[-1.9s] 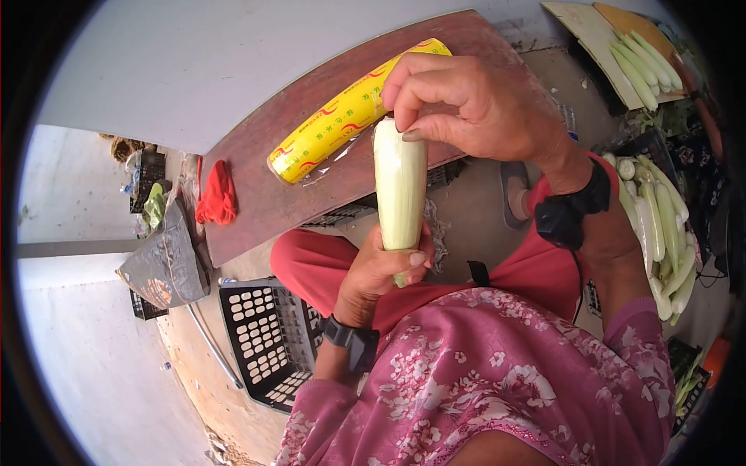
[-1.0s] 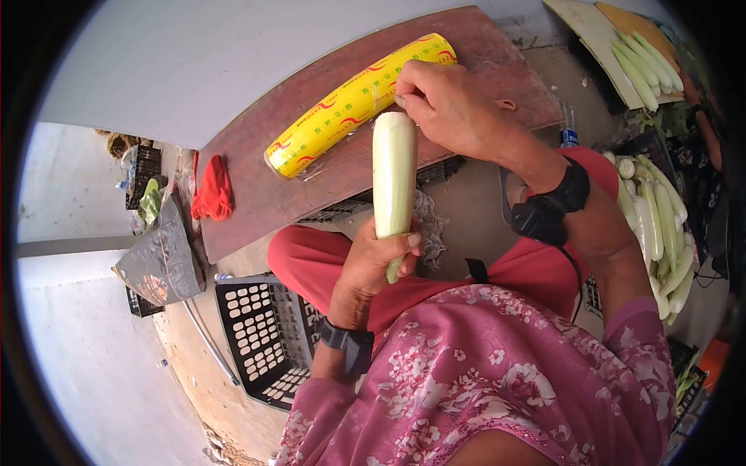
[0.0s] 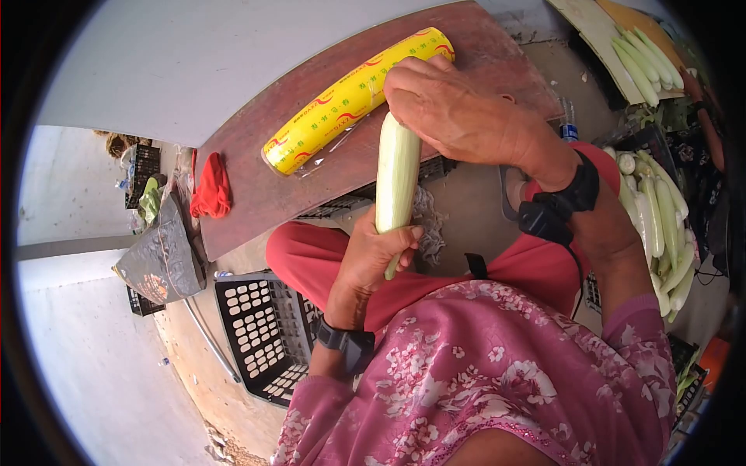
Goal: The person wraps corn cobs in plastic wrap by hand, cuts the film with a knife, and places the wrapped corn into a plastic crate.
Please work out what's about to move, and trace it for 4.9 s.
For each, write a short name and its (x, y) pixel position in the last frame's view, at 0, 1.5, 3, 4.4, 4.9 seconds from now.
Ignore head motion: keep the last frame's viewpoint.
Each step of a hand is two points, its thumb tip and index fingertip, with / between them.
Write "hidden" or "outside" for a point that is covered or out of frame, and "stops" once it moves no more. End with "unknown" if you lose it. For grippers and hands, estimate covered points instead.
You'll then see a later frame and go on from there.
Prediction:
pale green wrapped corn cob: (396, 186) (372, 188) (437, 85) (405, 173) (388, 174)
left hand: (421, 230)/(413, 220) (388, 242)/(403, 223) (371, 163)/(379, 169) (425, 250)/(422, 181) (411, 257)/(423, 183)
right hand: (412, 125)/(403, 112) (387, 82)/(366, 89) outside (404, 62)/(345, 96) (442, 5)/(331, 99)

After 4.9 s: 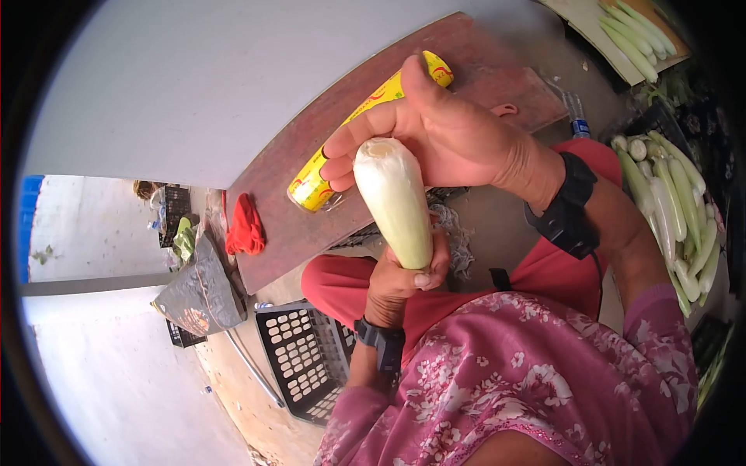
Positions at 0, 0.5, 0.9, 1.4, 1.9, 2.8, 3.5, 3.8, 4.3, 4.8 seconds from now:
pale green wrapped corn cob: (397, 207) (406, 205) (415, 205) (411, 207) (411, 200) (406, 189) (407, 182) (410, 165) (417, 161) (408, 167)
left hand: (425, 280)/(431, 211) (429, 269)/(438, 208) (439, 259)/(431, 226) (435, 262)/(427, 232) (438, 252)/(426, 223) (379, 226)/(439, 202) (351, 230)/(428, 198) (424, 235)/(425, 217) (383, 215)/(422, 205) (443, 215)/(435, 191)
right hand: (403, 56)/(330, 158) (375, 133)/(345, 140) (362, 143)/(347, 136) (363, 136)/(344, 144) (377, 105)/(353, 126) (388, 73)/(367, 101) (382, 83)/(369, 98) (394, 62)/(379, 75) (395, 58)/(380, 69) (378, 82)/(366, 90)

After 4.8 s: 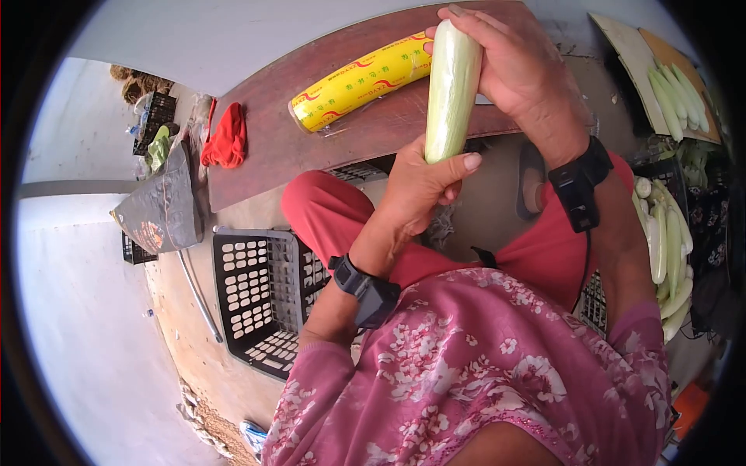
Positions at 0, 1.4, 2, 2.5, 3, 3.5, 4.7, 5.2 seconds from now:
pale green wrapped corn cob: (451, 103) (286, 267) (303, 276) (303, 276) hidden hidden hidden hidden
yellow plastic wrap roll: (382, 71) (382, 71) (382, 71) (382, 71) (382, 71) (403, 66) (401, 71) (400, 73)
left hand: (477, 160)/(466, 138) (301, 280)/(297, 282) (316, 315)/(311, 315) (244, 275)/(249, 273) (375, 115)/(376, 113) (398, 73)/(386, 48) (376, 52)/(381, 42) (392, 58)/(391, 50)
right hand: (458, 11)/(437, 16) (535, 75)/(525, 75) (543, 64)/(534, 63) (512, 57)/(504, 59) (501, 58)/(501, 62) (498, 29)/(500, 31) (427, 53)/(423, 47) (435, 50)/(424, 39)

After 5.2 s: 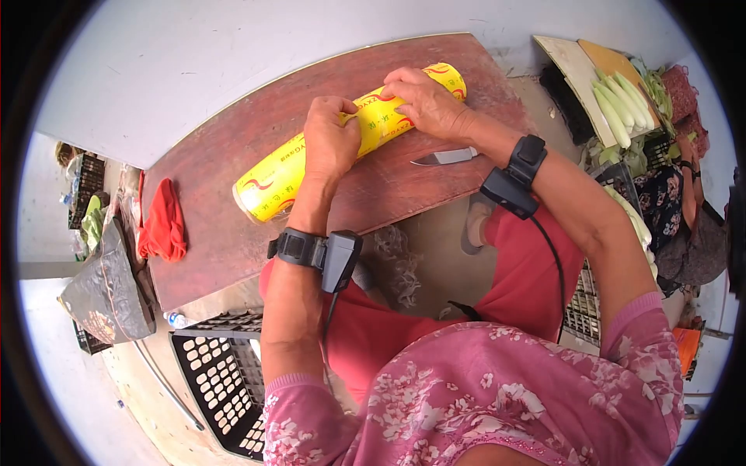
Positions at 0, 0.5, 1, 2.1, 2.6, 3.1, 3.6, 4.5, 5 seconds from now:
yellow plastic wrap roll: (356, 133) (351, 132) (351, 131) (360, 144) (362, 148) (368, 146) (369, 152) stops
left hand: (354, 120)/(352, 110) (383, 128)/(368, 116) (344, 128)/(336, 124) (374, 164)/(351, 116) (375, 170)/(356, 119) (375, 175)/(361, 126) (377, 180)/(364, 131) (378, 178)/(365, 135) (383, 174)/(367, 135)
right hand: (398, 107)/(387, 96) (400, 113)/(383, 94) (399, 116)/(384, 100) (453, 116)/(435, 78) (455, 117)/(439, 79) (464, 96)/(460, 86) (472, 95)/(464, 85) (465, 100)/(461, 92) (419, 141)/(412, 133)

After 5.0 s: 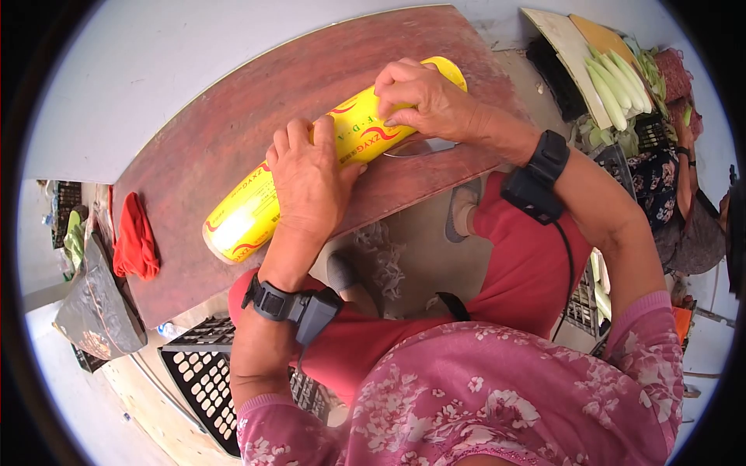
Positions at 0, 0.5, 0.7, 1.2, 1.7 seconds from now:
yellow plastic wrap roll: (337, 144) (338, 148) (337, 146) (314, 107) (316, 106)
left hand: (352, 165)/(331, 123) (350, 171)/(330, 114) (343, 180)/(325, 112) (299, 140)/(301, 82) (301, 138)/(304, 81)
right hand: (392, 124)/(383, 116) (400, 135)/(382, 122) (414, 125)/(403, 113) (438, 88)/(431, 60) (444, 78)/(441, 73)

